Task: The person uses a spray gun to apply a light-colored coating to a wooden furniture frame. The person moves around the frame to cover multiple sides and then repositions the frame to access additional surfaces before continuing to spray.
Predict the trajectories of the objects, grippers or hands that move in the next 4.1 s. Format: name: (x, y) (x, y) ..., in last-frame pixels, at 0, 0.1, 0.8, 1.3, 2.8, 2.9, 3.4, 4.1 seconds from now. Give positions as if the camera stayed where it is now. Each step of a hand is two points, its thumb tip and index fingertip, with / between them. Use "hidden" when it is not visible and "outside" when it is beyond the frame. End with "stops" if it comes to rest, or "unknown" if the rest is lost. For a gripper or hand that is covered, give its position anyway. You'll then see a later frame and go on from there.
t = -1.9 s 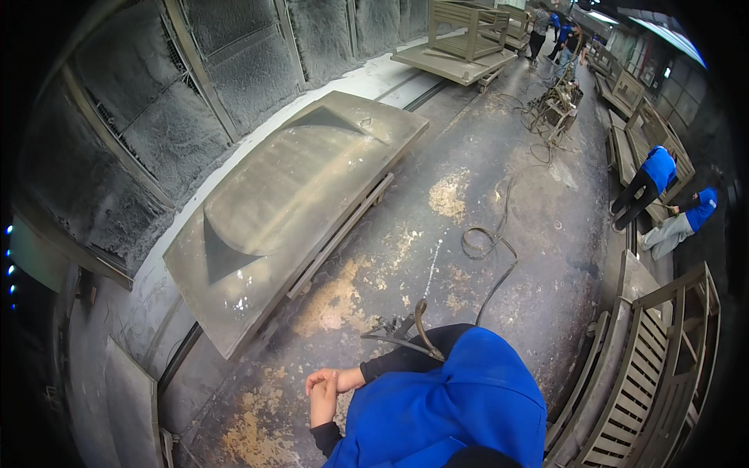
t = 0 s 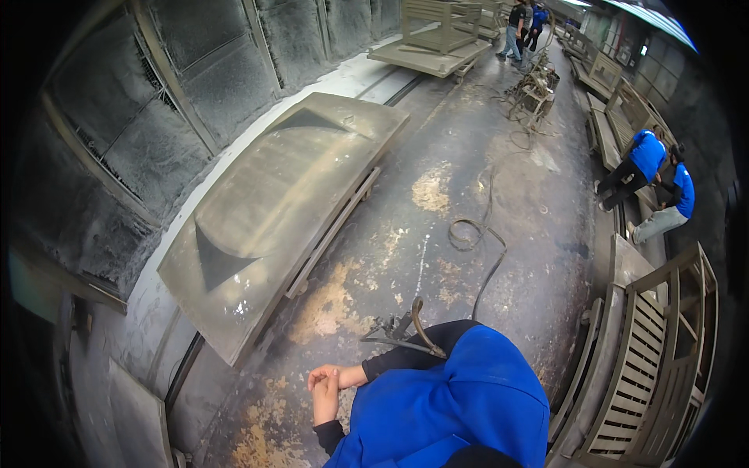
left hand: (332, 371)/(338, 381) (332, 372)/(338, 382) (344, 357)/(337, 356) (349, 364)/(335, 360) (347, 375)/(332, 368) stops
right hand: (314, 390)/(310, 390) (316, 391)/(312, 390) (331, 369)/(321, 368) (336, 368)/(325, 365) (334, 377)/(325, 376) stops

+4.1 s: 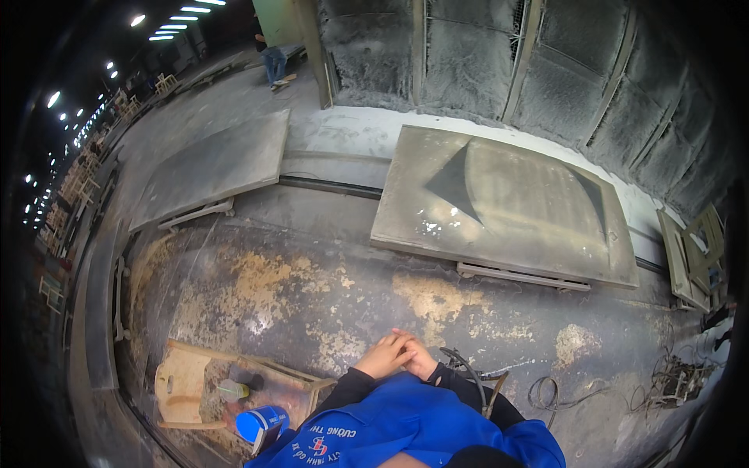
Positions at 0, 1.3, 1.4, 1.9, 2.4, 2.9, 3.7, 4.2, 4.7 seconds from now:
right hand: (397, 341)/(392, 329) (405, 324)/(393, 318) (404, 325)/(393, 318) (401, 328)/(389, 324) stops

